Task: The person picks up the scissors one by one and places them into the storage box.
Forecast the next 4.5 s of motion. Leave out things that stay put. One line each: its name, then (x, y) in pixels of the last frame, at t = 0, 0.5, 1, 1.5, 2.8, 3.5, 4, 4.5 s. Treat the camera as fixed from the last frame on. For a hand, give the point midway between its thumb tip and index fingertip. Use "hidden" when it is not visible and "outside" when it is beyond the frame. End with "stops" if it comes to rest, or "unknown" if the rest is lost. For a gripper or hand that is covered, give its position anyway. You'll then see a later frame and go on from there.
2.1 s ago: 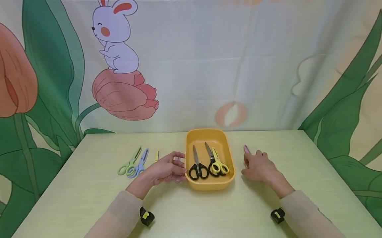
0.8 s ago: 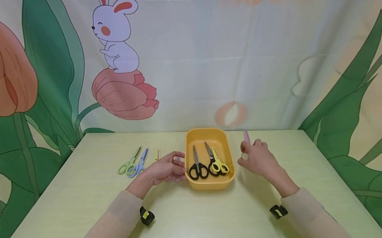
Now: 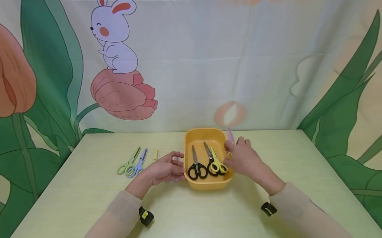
pink scissors: (232, 141) (221, 144) (216, 149) (215, 152) (219, 161) stops
right hand: (220, 152) (210, 155) (205, 158) (203, 160) (216, 141) (221, 148) stops

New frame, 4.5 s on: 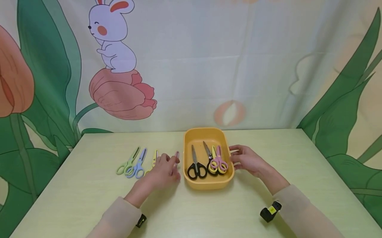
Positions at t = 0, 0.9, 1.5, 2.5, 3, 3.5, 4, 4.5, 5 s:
pink scissors: (175, 165) (173, 162) (174, 161) (169, 145) (184, 140) (201, 147) (199, 156) (197, 158) (197, 163)
left hand: (176, 163) (174, 168) (176, 170) (173, 155) (188, 152) (202, 158) (200, 162) (200, 160) (197, 152)

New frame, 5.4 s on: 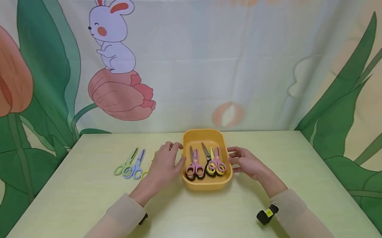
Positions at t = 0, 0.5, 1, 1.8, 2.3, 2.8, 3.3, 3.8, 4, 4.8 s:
yellow scissors: (150, 165) (150, 165) (154, 161) (157, 159) (156, 157) (161, 149) (170, 141) (185, 142) (192, 144) (198, 154)
left hand: (181, 150) (164, 162) (160, 168) (162, 167) (164, 164) (168, 156) (176, 150) (190, 151) (194, 153) (199, 158)

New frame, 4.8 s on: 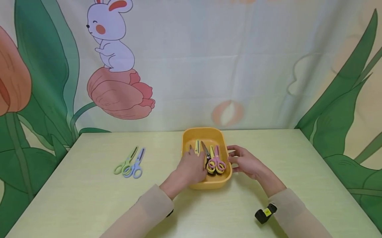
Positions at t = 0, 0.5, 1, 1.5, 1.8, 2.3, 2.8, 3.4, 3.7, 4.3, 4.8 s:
yellow scissors: (198, 153) (195, 157) (192, 156) (192, 161) stops
blue scissors: (137, 164) (137, 164) (137, 164) (137, 164) (137, 164) (137, 164) (137, 164) (137, 164) (137, 164) (140, 158) (147, 157)
left hand: (198, 157) (197, 162) (198, 157) (195, 154) (188, 150) (178, 151) (168, 156) (157, 163) (153, 165) (153, 165) (159, 164)

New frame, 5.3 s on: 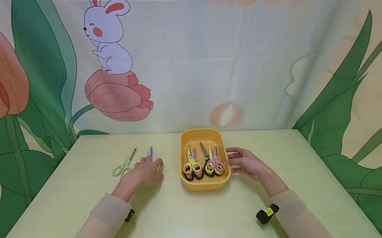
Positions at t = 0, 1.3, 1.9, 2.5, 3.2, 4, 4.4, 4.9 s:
blue scissors: (150, 158) (150, 159) (154, 155) (159, 150) (168, 147) (184, 145) (188, 147) (192, 148)
left hand: (162, 165) (157, 166) (161, 162) (166, 157) (175, 155) (189, 155) (192, 156) (196, 156)

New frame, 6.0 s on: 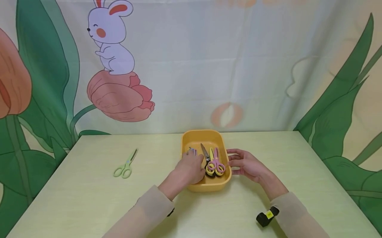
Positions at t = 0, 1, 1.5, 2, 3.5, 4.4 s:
green scissors: (127, 165) (127, 165) (127, 165) (127, 165) (134, 160) (141, 158)
left hand: (197, 160) (193, 158) (183, 157) (171, 157) (145, 164) (148, 164)

